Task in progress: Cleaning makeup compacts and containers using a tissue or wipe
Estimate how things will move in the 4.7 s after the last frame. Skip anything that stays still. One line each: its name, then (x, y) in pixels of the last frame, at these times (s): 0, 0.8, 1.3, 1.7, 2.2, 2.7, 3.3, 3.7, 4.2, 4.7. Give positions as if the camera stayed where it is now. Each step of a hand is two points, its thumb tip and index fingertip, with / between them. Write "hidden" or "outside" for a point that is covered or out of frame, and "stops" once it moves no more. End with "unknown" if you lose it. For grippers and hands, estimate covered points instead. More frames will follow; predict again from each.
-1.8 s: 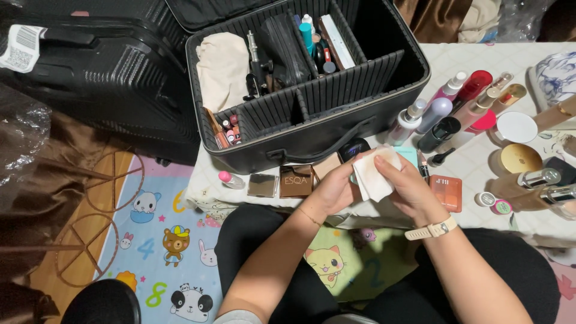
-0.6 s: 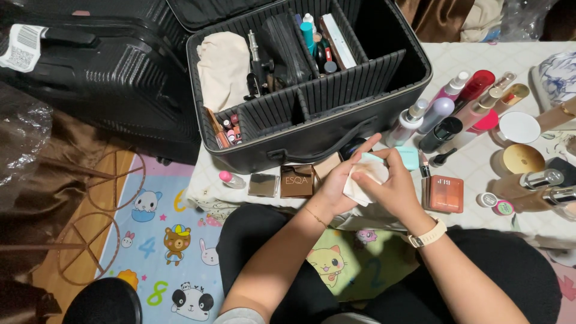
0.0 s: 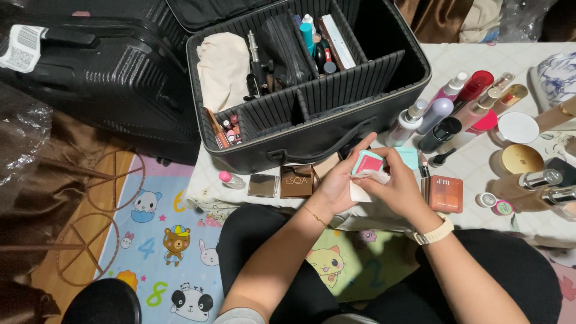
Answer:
stained white wipe: (368, 181) (412, 161) (397, 179) (400, 189) (404, 203) (387, 176) (395, 163) (384, 170) (378, 173) (400, 161)
mint green square compact: (367, 165) (358, 161) (374, 167) (382, 187) (374, 175) (381, 164) (377, 176) (376, 174) (376, 171) (375, 169)
left hand: (356, 150)/(371, 135) (344, 140)/(368, 132) (359, 152)/(375, 137) (342, 154)/(352, 148) (362, 160)/(373, 147) (363, 154)/(379, 147) (354, 150)/(384, 155) (350, 148)/(387, 155) (350, 145)/(385, 151) (359, 150)/(383, 153)
right hand: (360, 183)/(371, 152) (415, 147)/(412, 131) (380, 179)/(385, 171) (393, 200)/(388, 194) (397, 200)/(393, 184) (382, 174)/(393, 165) (391, 163)/(390, 156) (365, 167)/(385, 158) (363, 177)/(381, 158) (394, 157)/(388, 150)

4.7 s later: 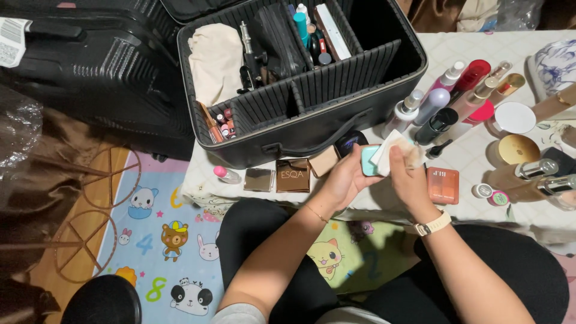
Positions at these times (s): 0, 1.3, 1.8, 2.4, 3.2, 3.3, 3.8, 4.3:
stained white wipe: (396, 152) (363, 174) (375, 167) (375, 167) (397, 185) (395, 185) (390, 180) (407, 186)
mint green square compact: (372, 161) (367, 157) (357, 166) (363, 157) (374, 176) (374, 178) (367, 178) (369, 181)
left hand: (356, 142)/(379, 145) (340, 134)/(374, 143) (358, 143)/(375, 146) (351, 139)/(368, 139) (344, 144)/(360, 141) (335, 143)/(347, 139) (337, 146)/(347, 143) (372, 156)/(378, 149)
right hand: (390, 149)/(385, 142) (351, 177)/(369, 153) (366, 166)/(370, 155) (363, 169)/(371, 148) (381, 172)/(385, 179) (379, 176)/(385, 184) (374, 183)/(379, 187) (391, 183)/(396, 175)

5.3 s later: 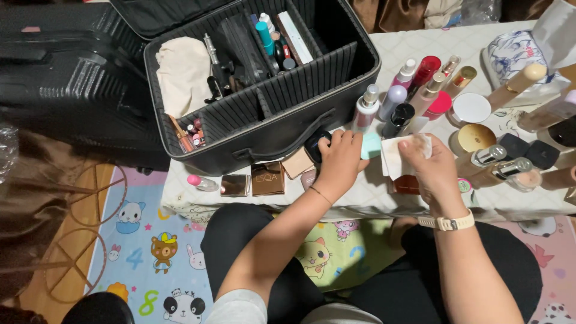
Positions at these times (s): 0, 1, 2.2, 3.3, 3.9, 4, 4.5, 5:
stained white wipe: (402, 154) (347, 162) (387, 144) (365, 139) (340, 128) (337, 132) (338, 134) (332, 141)
mint green square compact: (370, 144) (353, 143) (344, 145) (321, 141) (325, 154) (323, 151) (330, 158) (324, 144)
left hand: (365, 162)/(360, 138) (327, 162)/(342, 137) (344, 163)/(335, 135) (302, 125)/(331, 118) (316, 134)/(339, 129) (313, 134)/(336, 132) (327, 140)/(342, 137) (318, 132)/(338, 130)
right hand: (401, 144)/(409, 140) (335, 154)/(345, 141) (377, 140)/(379, 129) (382, 134)/(382, 127) (332, 157)/(320, 134) (332, 164)/(318, 141) (333, 166)/(323, 139) (327, 174)/(317, 150)

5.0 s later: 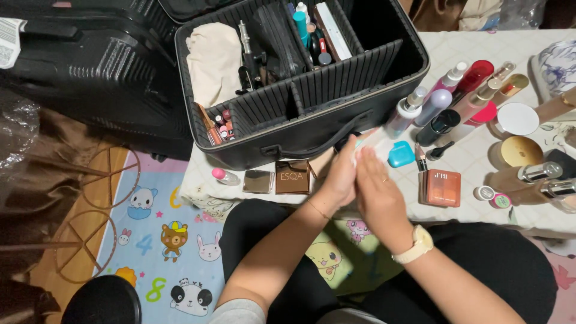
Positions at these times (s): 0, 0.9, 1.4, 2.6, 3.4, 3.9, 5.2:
stained white wipe: (373, 145) (377, 143) (362, 153) (377, 135) (368, 146) (374, 131) (359, 157)
mint green square compact: (359, 146) (358, 149) (356, 145) (353, 144) (347, 147) (354, 155) (347, 145)
left hand: (355, 133)/(376, 133) (346, 131)/(372, 123) (342, 131)/(368, 123) (337, 125)/(367, 119) (335, 129)/(363, 122) (347, 133)/(367, 130) (334, 127)/(354, 115)
right hand: (362, 179)/(356, 153) (371, 178)/(361, 151) (366, 181)/(355, 154) (374, 173)/(363, 142) (363, 183)/(350, 155) (370, 172)/(359, 138) (349, 192)/(336, 166)

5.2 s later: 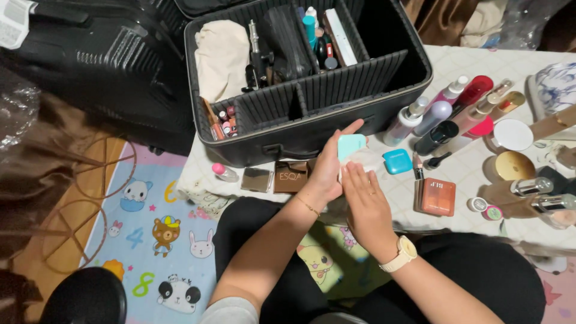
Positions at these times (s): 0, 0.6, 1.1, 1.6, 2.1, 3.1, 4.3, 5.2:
stained white wipe: (364, 160) (365, 148) (369, 146) (377, 138) (377, 142) (376, 144) (371, 150) (375, 143)
mint green square compact: (351, 148) (348, 152) (350, 155) (356, 160) (358, 163) (356, 158) (347, 150) (359, 168)
left hand: (340, 129)/(359, 120) (346, 140)/(366, 133) (342, 137)/(363, 128) (352, 138)/(369, 133) (353, 143)/(372, 139) (348, 139)/(367, 129) (334, 132)/(354, 120) (355, 144)/(372, 142)
right hand: (352, 194)/(342, 167) (357, 184)/(348, 158) (365, 183)/(354, 154) (371, 175)/(365, 143) (372, 178)/(363, 149) (372, 180)/(366, 151) (368, 186)/(356, 159) (374, 177)/(358, 151)

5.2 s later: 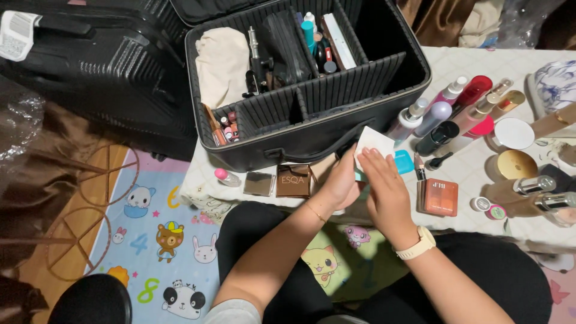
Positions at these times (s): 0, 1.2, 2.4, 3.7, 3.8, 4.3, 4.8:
stained white wipe: (373, 145) (372, 149) (381, 153) (381, 153) (381, 157) (382, 168) (395, 154)
mint green square compact: (359, 170) (344, 154) (366, 157) (368, 160) (366, 159) (365, 153) (373, 159)
left hand: (354, 146)/(372, 144) (332, 135)/(350, 124) (376, 169)/(368, 148) (377, 169)/(374, 150) (373, 169)/(370, 149) (371, 161)/(370, 136) (367, 151)/(377, 142)
right hand: (374, 179)/(357, 153) (370, 185)/(359, 161) (394, 166)/(386, 154) (393, 163)/(384, 157) (392, 163)/(383, 159) (397, 163)/(393, 158) (417, 152)/(415, 146)

